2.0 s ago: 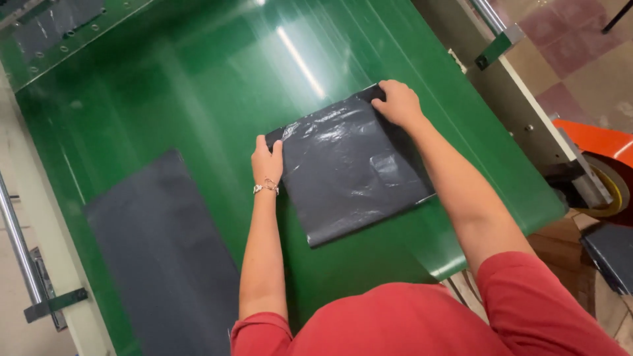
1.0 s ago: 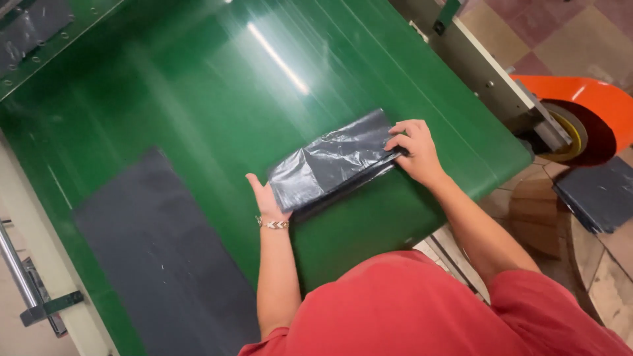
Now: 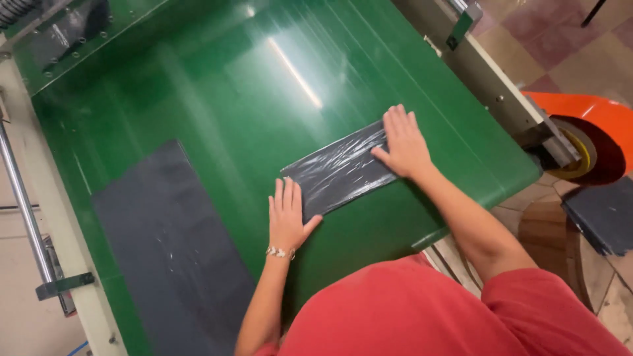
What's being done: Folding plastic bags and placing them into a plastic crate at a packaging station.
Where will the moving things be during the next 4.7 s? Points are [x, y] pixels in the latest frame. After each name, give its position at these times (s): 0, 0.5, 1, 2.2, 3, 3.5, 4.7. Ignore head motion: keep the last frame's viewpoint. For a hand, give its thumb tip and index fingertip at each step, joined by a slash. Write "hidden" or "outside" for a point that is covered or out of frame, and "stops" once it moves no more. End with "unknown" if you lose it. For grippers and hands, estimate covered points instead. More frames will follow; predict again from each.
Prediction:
dark gray plastic bag: [341, 172] [362, 186] [374, 168] [369, 166] stops
dark gray plastic bag: [173, 255] [173, 255] [173, 255] [213, 222] [226, 188] [216, 192] [205, 211]
left hand: [324, 214]/[300, 185] [349, 202]/[351, 203] [351, 156]/[337, 162] outside [100, 187]/[97, 190] [99, 205]/[126, 199] [149, 256]/[119, 236]
right hand: [367, 153]/[378, 116] [361, 226]/[348, 221] [391, 174]/[383, 172] [252, 339]/[240, 328] [169, 151]/[165, 137] [161, 160]/[156, 149] [163, 235]/[163, 196]

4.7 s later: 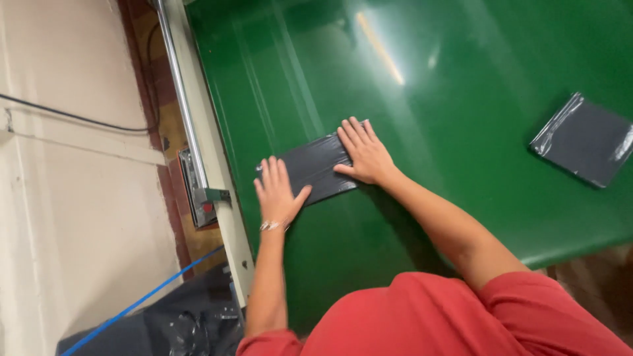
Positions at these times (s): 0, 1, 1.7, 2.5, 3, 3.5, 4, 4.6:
dark gray plastic bag: [584, 140] [584, 140] [584, 140] [584, 137] outside outside outside outside
dark gray plastic bag: [315, 168] [348, 188] [432, 174] [583, 135] outside outside outside outside
left hand: [309, 192]/[281, 165] [317, 182]/[313, 193] [436, 184]/[418, 179] [575, 115]/[553, 113] outside outside outside outside
right hand: [332, 172]/[339, 131] [361, 192]/[356, 194] [444, 195]/[460, 167] [627, 149]/outside outside outside outside outside

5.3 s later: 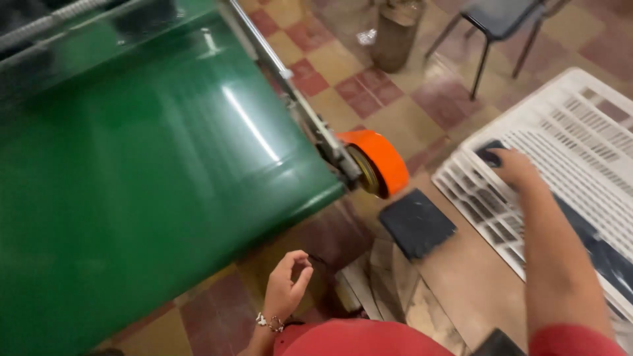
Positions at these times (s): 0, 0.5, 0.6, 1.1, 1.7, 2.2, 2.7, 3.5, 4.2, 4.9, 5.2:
dark gray plastic bag: hidden hidden hidden hidden hidden hidden [92, 66] [182, 159] [166, 160] [212, 183] [200, 176]
left hand: [309, 268]/[308, 257] [190, 267]/[192, 258] [167, 278]/[168, 268] [112, 325]/[111, 318] [116, 296]/[115, 295] [146, 263]/[144, 262] [163, 264]/[161, 261] [208, 273]/[197, 246] [170, 250]/[169, 251] [147, 154]/[160, 160] [158, 160]/[144, 162]
right hand: [489, 168]/[489, 149] [319, 225]/[317, 226] [251, 249]/[250, 249] [165, 263]/[163, 260] [192, 230]/[191, 225] [226, 208]/[226, 200] [246, 204]/[250, 192] [271, 201]/[290, 187] [247, 189]/[242, 181] [232, 128]/[238, 127] [224, 134]/[226, 123]

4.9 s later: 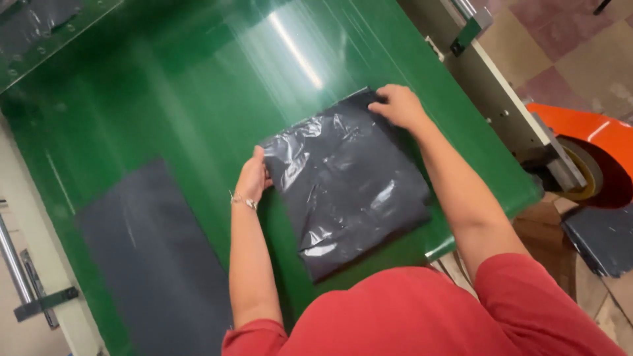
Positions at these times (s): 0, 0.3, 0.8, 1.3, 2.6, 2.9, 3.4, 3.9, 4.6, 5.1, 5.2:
dark gray plastic bag: [344, 183] [340, 181] [342, 177] [338, 168] [339, 173] [340, 175] [335, 171] [341, 172] [349, 203] [347, 204] [347, 208]
left hand: [263, 151]/[276, 155] [288, 165]/[268, 168] [313, 195]/[311, 194] [309, 190]/[283, 163] [303, 246]/[295, 244] [307, 246]/[293, 238] [361, 211]/[337, 181] [308, 174]/[325, 169] [309, 208]/[290, 196] [331, 237]/[301, 205] [329, 249]/[311, 224]
right hand: [372, 108]/[380, 105] [368, 120]/[372, 105] [364, 140]/[366, 128] [361, 103]/[364, 93] [412, 195]/[421, 190] [417, 188]/[422, 183] [359, 148]/[367, 112] [354, 109]/[357, 94] [383, 218]/[376, 194] [373, 190]/[386, 150] [374, 192]/[381, 155]

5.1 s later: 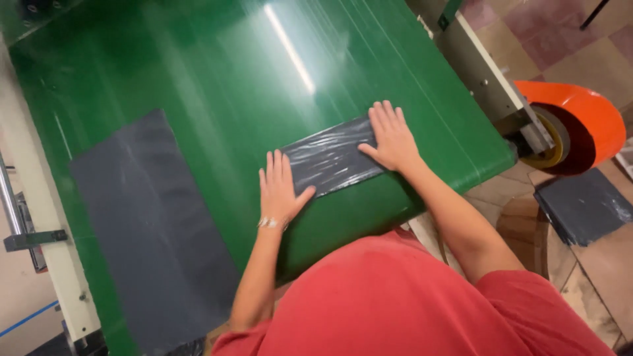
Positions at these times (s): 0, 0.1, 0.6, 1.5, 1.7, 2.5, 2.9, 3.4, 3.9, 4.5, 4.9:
dark gray plastic bag: [331, 157] [330, 161] [351, 180] [352, 169] stops
dark gray plastic bag: [156, 235] [156, 235] [156, 235] [156, 235] [156, 235] [161, 205] [180, 180] [171, 188] [163, 203] [166, 202] [190, 231]
left hand: [315, 191]/[288, 160] [311, 202]/[296, 177] [336, 179]/[338, 193] [301, 237]/[284, 223] [251, 316]/[214, 302] [53, 250]/[48, 246] [76, 168]/[71, 169] [40, 204]/[94, 192] [94, 220]/[73, 216] [112, 259]/[106, 253] [146, 272]/[151, 269]
right hand: [356, 149]/[370, 112] [357, 151]/[365, 115] [355, 213]/[351, 214] [312, 263]/[310, 261] [267, 317]/[242, 322] [151, 205]/[146, 193] [129, 137]/[138, 114] [133, 156]/[125, 146] [130, 233]/[123, 214] [141, 225]/[127, 193] [158, 286]/[144, 282]

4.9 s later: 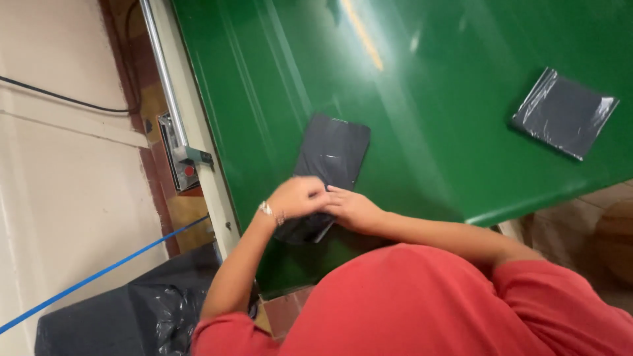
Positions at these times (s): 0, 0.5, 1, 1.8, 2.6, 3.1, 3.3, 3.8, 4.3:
dark gray plastic bag: [564, 114] [564, 114] [564, 114] [565, 112] outside outside outside outside outside
dark gray plastic bag: [326, 173] [335, 152] [344, 148] [539, 112] outside outside outside outside outside
left hand: [325, 196]/[321, 196] [318, 146]/[303, 150] [341, 134]/[336, 133] [559, 89]/[543, 83] outside outside outside outside outside
right hand: [329, 215]/[317, 208] [349, 154]/[345, 156] [374, 154]/[369, 162] [599, 116]/[629, 88] outside outside outside outside outside

